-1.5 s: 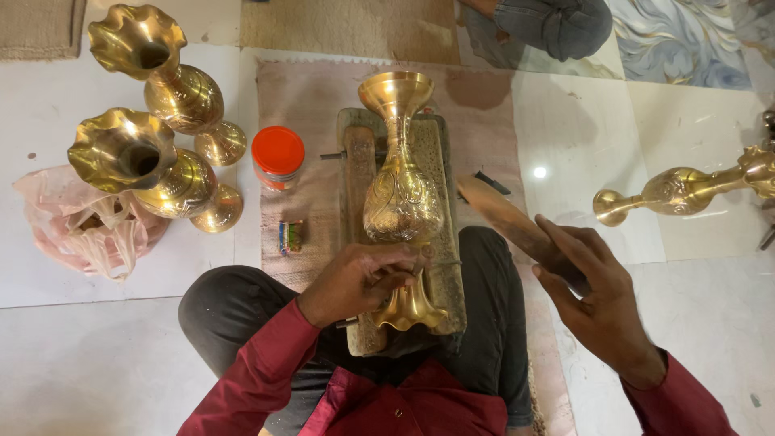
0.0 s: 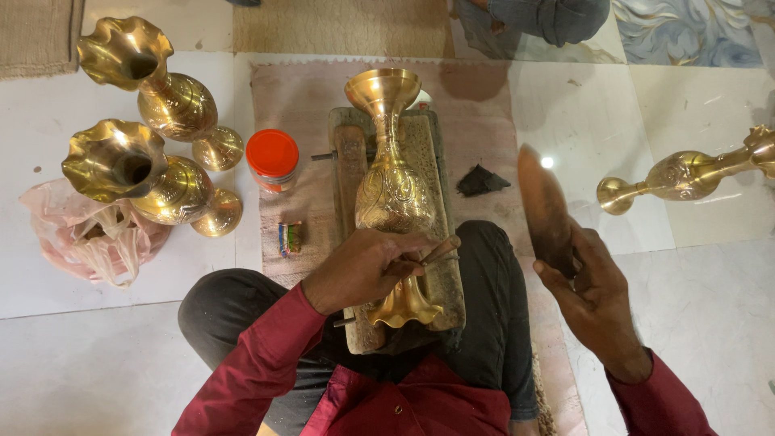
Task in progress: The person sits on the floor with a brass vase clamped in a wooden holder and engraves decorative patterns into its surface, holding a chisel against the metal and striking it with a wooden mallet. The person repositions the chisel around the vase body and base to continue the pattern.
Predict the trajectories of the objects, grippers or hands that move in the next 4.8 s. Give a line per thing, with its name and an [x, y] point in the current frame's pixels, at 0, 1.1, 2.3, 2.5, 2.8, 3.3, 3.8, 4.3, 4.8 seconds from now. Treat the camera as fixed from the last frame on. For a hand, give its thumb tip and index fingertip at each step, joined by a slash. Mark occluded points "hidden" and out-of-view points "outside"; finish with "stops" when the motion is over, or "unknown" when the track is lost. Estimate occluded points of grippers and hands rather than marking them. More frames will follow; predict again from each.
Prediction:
wooden mallet stick: [549, 218] [503, 246] [481, 230] [501, 218] [507, 223] [502, 233] [494, 233] [466, 213] [464, 199]
thin metal chisel: [436, 253] [437, 256] [434, 249] [436, 249] [438, 248] [439, 248] [439, 252] [405, 242] [408, 241]
left hand: [419, 273]/[437, 242] [413, 273]/[444, 242] [428, 276]/[437, 239] [427, 273]/[436, 240] [431, 271]/[440, 239] [431, 276]/[446, 238] [431, 278]/[448, 241] [412, 269]/[405, 227] [413, 265]/[409, 229]
right hand: [537, 264]/[550, 215] [533, 281]/[526, 239] [499, 268]/[499, 218] [511, 257]/[516, 207] [512, 261]/[514, 207] [517, 269]/[519, 221] [521, 269]/[516, 222] [513, 245]/[493, 197] [504, 225]/[474, 183]

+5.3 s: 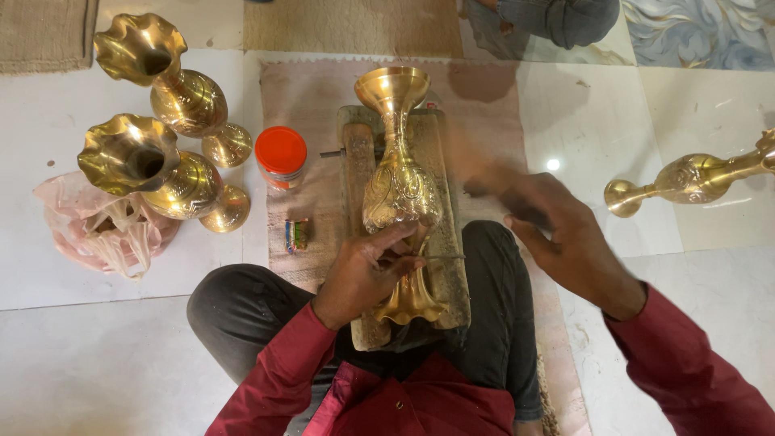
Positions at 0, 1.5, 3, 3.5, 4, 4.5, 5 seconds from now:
wooden mallet stick: [499, 182] [484, 239] [556, 244] [476, 255] [472, 222] [500, 214] [515, 211]
thin metal chisel: [418, 240] [450, 259] [465, 260] [424, 251] [419, 251] [425, 253] [425, 256]
left hand: [419, 264]/[420, 224] [430, 272]/[454, 248] [445, 277]/[472, 251] [419, 276]/[434, 241] [415, 275]/[426, 242] [417, 277]/[432, 248] [414, 279]/[435, 248]
right hand: [510, 226]/[498, 177] [495, 279]/[500, 228] [532, 285]/[556, 241] [506, 296]/[503, 247] [518, 258]/[502, 211] [513, 254]/[496, 218] [518, 248]/[518, 211]

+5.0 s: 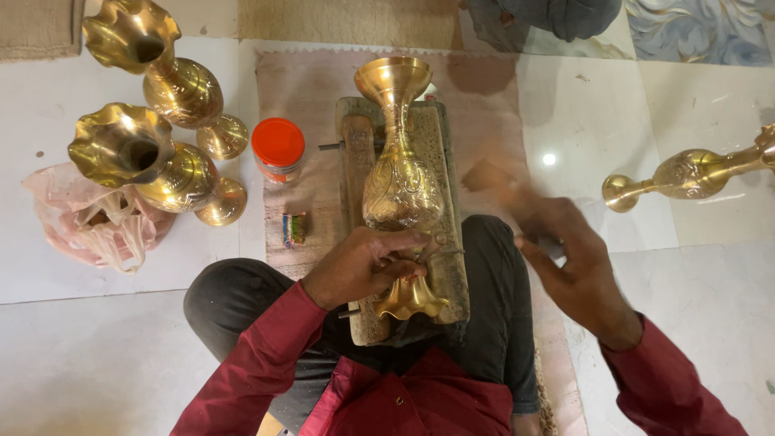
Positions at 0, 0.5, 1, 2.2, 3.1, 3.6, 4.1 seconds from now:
wooden mallet stick: [517, 206] [505, 210] [486, 206] [487, 213] [490, 219] [493, 222] [474, 227]
thin metal chisel: [426, 251] [423, 248] [429, 242] [431, 240] [429, 243] [433, 243] [418, 231]
left hand: [415, 274]/[437, 242] [411, 271]/[433, 241] [424, 264]/[434, 221] [429, 265]/[440, 224] [425, 270]/[440, 231] [416, 265]/[440, 232] [421, 256]/[422, 214]
right hand: [520, 243]/[521, 206] [516, 254]/[524, 198] [506, 248]/[506, 194] [524, 246]/[515, 203] [530, 251]/[521, 214] [529, 254]/[517, 212] [495, 266]/[498, 217]

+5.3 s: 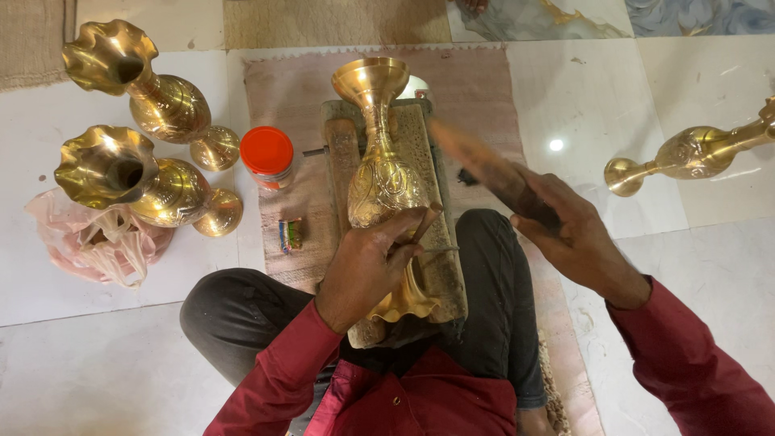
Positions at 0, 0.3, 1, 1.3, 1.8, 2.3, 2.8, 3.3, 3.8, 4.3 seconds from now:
wooden mallet stick: [496, 174] [487, 188] [504, 171] [498, 186] [516, 164] [483, 195] [506, 174] [487, 197] [491, 185] [502, 175]
right hand: [515, 223]/[512, 163] [527, 223]/[508, 174] [519, 222]/[524, 164] [525, 225]/[510, 179] [526, 215]/[535, 164] [523, 227]/[500, 180] [529, 220]/[521, 167] [532, 223]/[507, 180] [529, 218]/[513, 178] [524, 213]/[516, 165]

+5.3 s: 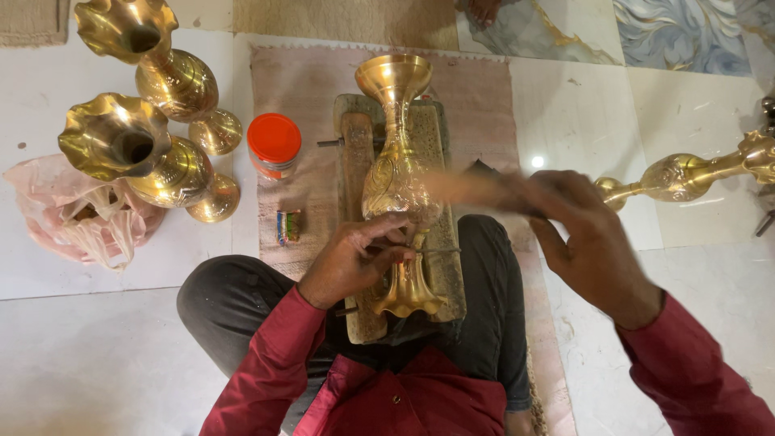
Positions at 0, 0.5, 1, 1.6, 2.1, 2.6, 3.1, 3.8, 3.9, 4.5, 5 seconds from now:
wooden mallet stick: [496, 195] [475, 196] [469, 197] [465, 196] [464, 206] [470, 177] [446, 174] [475, 209] [471, 208] [473, 195] [474, 200]
thin metal chisel: [411, 234] [406, 235] [402, 234] [398, 236] [394, 242] [394, 240] [390, 237] [407, 238] [410, 237] [416, 231] [419, 233]
left hand: [404, 256]/[415, 220] [397, 258]/[411, 221] [401, 256]/[407, 221] [395, 256]/[403, 221] [388, 259]/[401, 240] [385, 260]/[386, 250] [383, 262]/[385, 251] [413, 267]/[411, 228] [413, 267]/[411, 226] [415, 264]/[409, 223] [418, 262]/[414, 222]
right hand: [528, 223]/[511, 177] [532, 218]/[503, 176] [537, 207]/[500, 174] [535, 205]/[502, 170] [543, 209]/[494, 183] [515, 214]/[510, 155] [511, 204]/[498, 148] [509, 244]/[502, 195] [507, 243]/[501, 195] [520, 217]/[496, 169] [525, 220]/[498, 180]

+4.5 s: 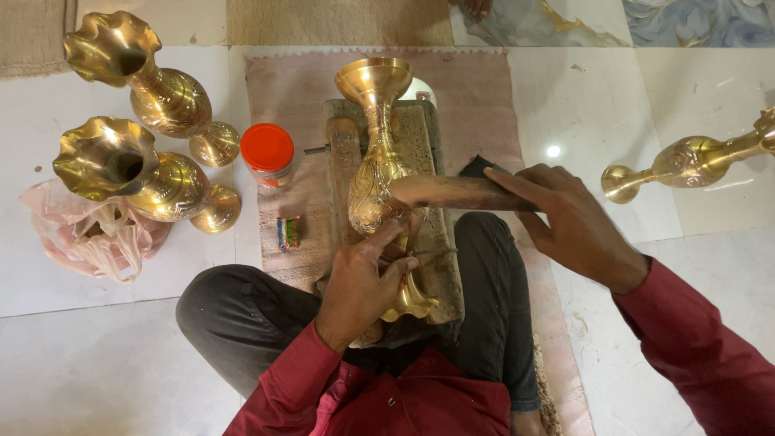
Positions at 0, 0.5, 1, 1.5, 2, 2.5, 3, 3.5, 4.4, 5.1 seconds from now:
wooden mallet stick: [466, 193] [469, 197] [474, 199] [478, 195] [485, 194] [489, 193] [507, 176] [509, 173] [490, 188] [474, 194]
right hand: [517, 213]/[488, 166] [523, 216]/[491, 177] [525, 220]/[492, 175] [531, 214]/[503, 170] [531, 218]/[505, 170] [531, 219]/[512, 174] [529, 218]/[527, 168] [525, 220]/[524, 165] [533, 213]/[511, 167] [534, 203]/[499, 166]

